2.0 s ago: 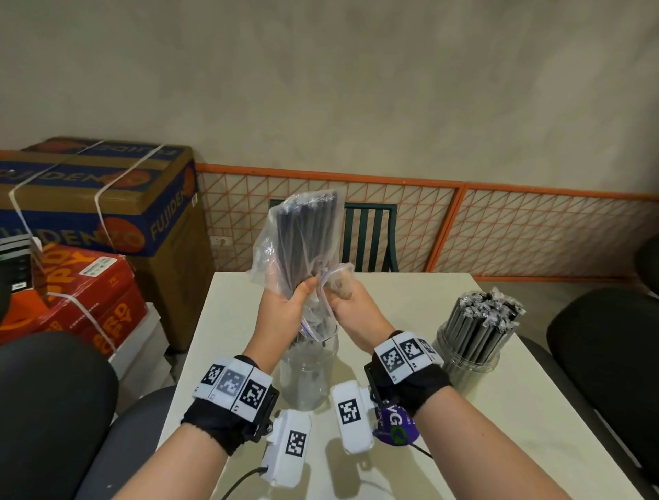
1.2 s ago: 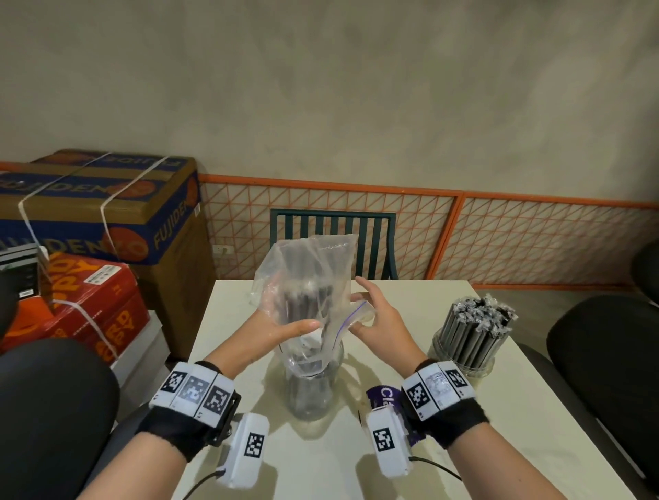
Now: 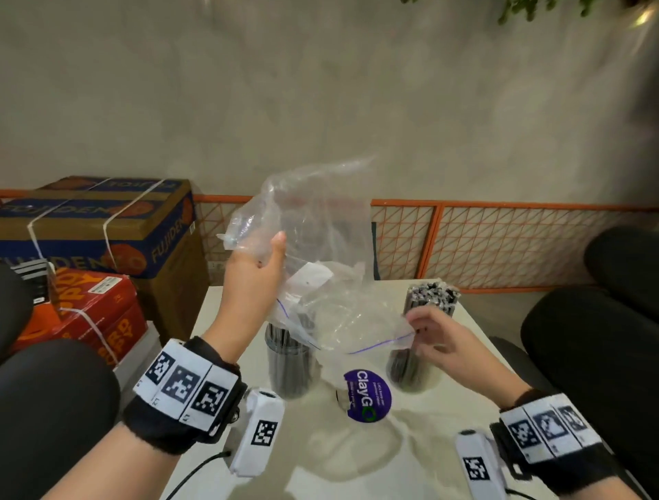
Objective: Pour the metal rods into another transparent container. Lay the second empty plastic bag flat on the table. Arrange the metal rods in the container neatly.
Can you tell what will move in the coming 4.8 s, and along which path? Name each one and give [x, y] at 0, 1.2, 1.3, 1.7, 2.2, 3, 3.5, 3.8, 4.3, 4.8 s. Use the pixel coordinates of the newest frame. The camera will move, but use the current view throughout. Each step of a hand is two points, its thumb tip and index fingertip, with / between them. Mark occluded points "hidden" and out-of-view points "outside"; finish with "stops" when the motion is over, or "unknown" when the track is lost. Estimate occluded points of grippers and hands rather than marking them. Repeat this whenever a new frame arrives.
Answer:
clear plastic zip bag: [319, 263] [455, 384] [456, 376] [444, 387] [445, 490] outside outside [447, 495] stops
left hand: [282, 232]/[287, 228] [492, 382]/[481, 361] [487, 359]/[482, 349] [461, 349]/[465, 348] [478, 479]/[427, 436] outside/[469, 480] outside/[488, 470] [453, 378]/[436, 360] [446, 329]/[414, 293] [442, 324]/[410, 284]
right hand: [416, 348]/[402, 326] [537, 319]/[531, 314] [579, 321]/[591, 276] [588, 422]/[608, 452] outside outside/[501, 476] [511, 499]/[499, 458] [470, 352]/[465, 329] [426, 333]/[432, 297] [433, 340]/[437, 296]

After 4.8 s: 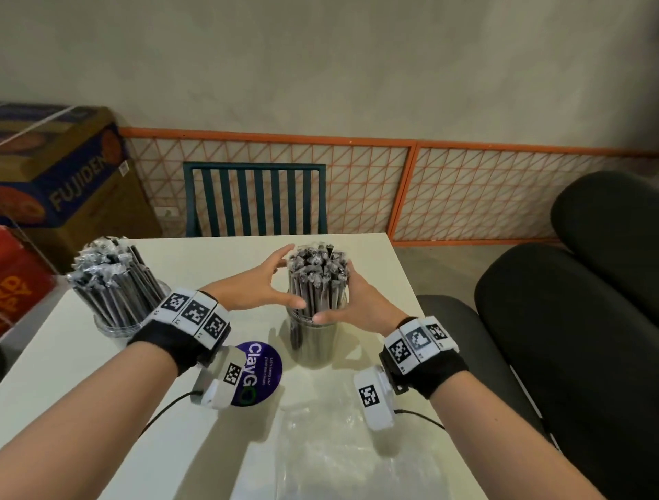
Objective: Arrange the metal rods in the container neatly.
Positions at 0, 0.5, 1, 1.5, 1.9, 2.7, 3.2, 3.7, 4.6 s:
bundle of wrapped metal rods: [315, 297] [318, 294] [314, 290] [313, 295] [314, 278] [315, 296] [316, 289] [315, 293] [318, 298]
left hand: [311, 302]/[296, 245] [320, 288]/[304, 243] [335, 301]/[321, 250] [312, 291]/[295, 244] [320, 278]/[313, 237] [326, 302]/[311, 242] [319, 289]/[305, 249] [320, 306]/[307, 257] [324, 318]/[303, 262]
right hand: [304, 319]/[336, 259] [319, 298]/[346, 262] [294, 302]/[348, 258] [306, 307]/[329, 261] [304, 277]/[334, 236] [311, 311]/[330, 253] [322, 295]/[327, 254] [318, 311]/[332, 259] [317, 321]/[336, 270]

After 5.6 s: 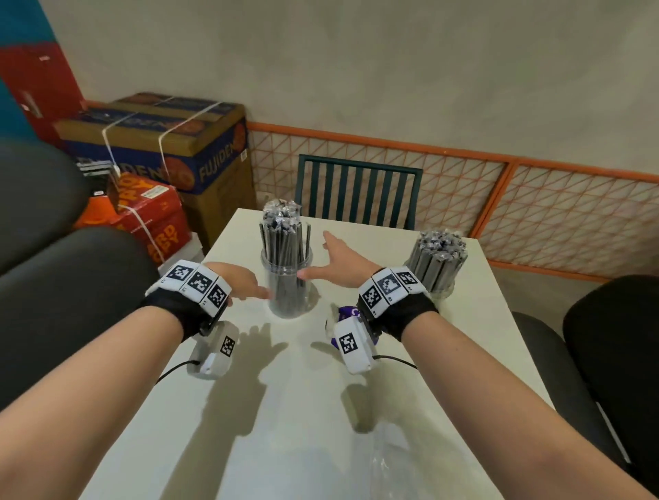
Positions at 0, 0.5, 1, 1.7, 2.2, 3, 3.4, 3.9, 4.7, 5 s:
left hand: [278, 289]/[257, 283] [287, 251]/[274, 212] [278, 234]/[293, 212] [275, 245]/[291, 216] [278, 234]/[289, 222] [284, 242]/[280, 222] [265, 254]/[281, 236] [290, 247]/[260, 211] [278, 255]/[283, 224] [286, 243]/[284, 224]
right hand: [297, 272]/[326, 232] [274, 253]/[317, 225] [288, 248]/[288, 228] [279, 258]/[285, 228] [278, 241]/[291, 217] [268, 257]/[283, 220] [286, 257]/[287, 232] [283, 252]/[283, 230] [285, 267]/[289, 235] [276, 246]/[284, 225]

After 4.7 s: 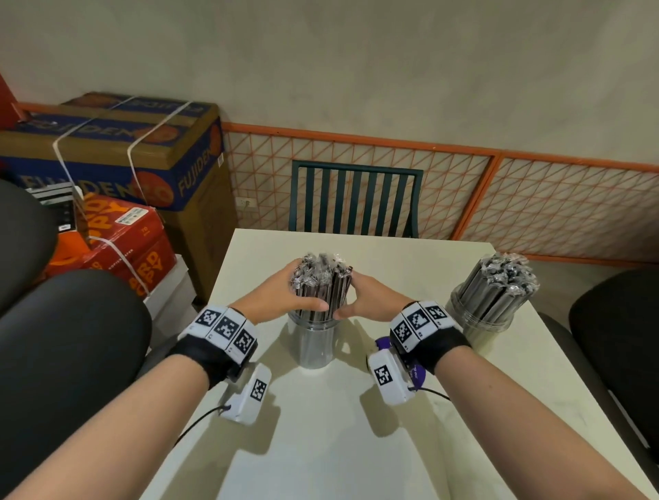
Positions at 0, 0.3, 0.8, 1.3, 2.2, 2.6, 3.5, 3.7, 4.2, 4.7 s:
left hand: [329, 305]/[322, 262] [334, 288]/[322, 262] [327, 285]/[321, 257] [329, 310]/[313, 269] [332, 329]/[325, 276] [326, 322]/[314, 253] [313, 285]/[324, 256] [317, 317]/[328, 275] [313, 327]/[311, 275] [314, 314]/[304, 266]
right hand: [332, 314]/[327, 272] [321, 292]/[323, 262] [322, 286]/[323, 255] [324, 317]/[328, 269] [319, 325]/[327, 273] [302, 323]/[342, 266] [320, 294]/[326, 262] [310, 318]/[320, 276] [313, 328]/[317, 285] [307, 326]/[322, 274]

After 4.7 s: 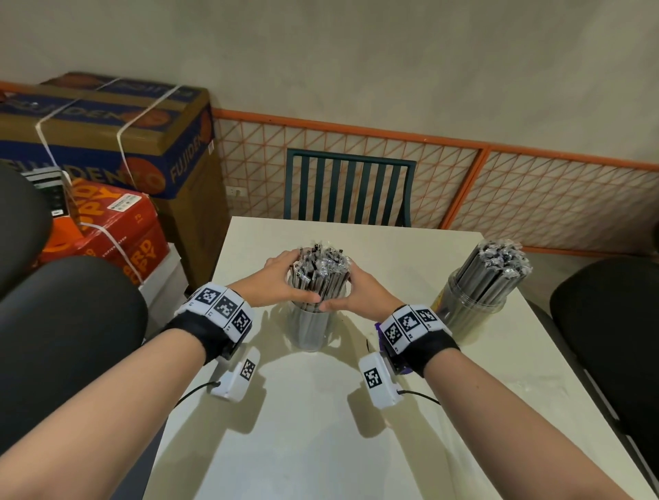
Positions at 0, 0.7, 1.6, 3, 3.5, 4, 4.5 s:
left hand: [323, 296]/[310, 251] [312, 311]/[302, 257] [321, 297]/[329, 257] [317, 288]/[313, 262] [311, 299]/[295, 263] [347, 284]/[291, 245] [314, 286]/[317, 265]
right hand: [316, 307]/[327, 258] [327, 307]/[324, 263] [320, 310]/[329, 253] [320, 292]/[318, 256] [329, 303]/[332, 251] [316, 307]/[322, 249] [330, 290]/[315, 252]

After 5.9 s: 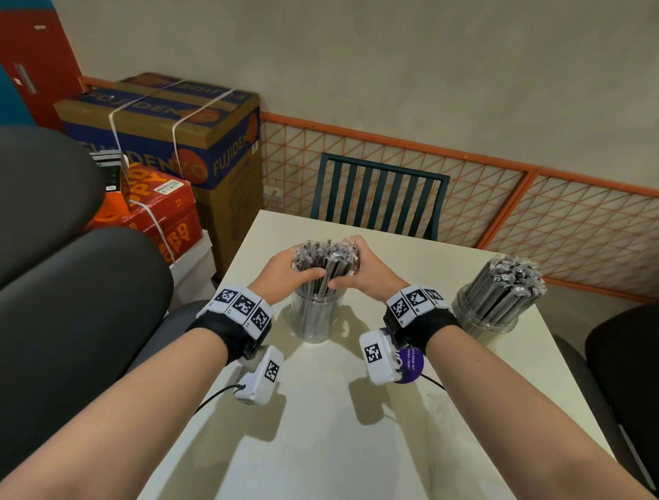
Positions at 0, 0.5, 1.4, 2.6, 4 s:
left hand: [325, 271]/[320, 248] [325, 272]/[322, 249] [315, 279]/[316, 233] [326, 278]/[316, 231] [327, 269]/[325, 246]
right hand: [329, 285]/[338, 250] [326, 273]/[332, 247] [326, 288]/[337, 248] [327, 291]/[349, 236] [326, 277]/[333, 236]

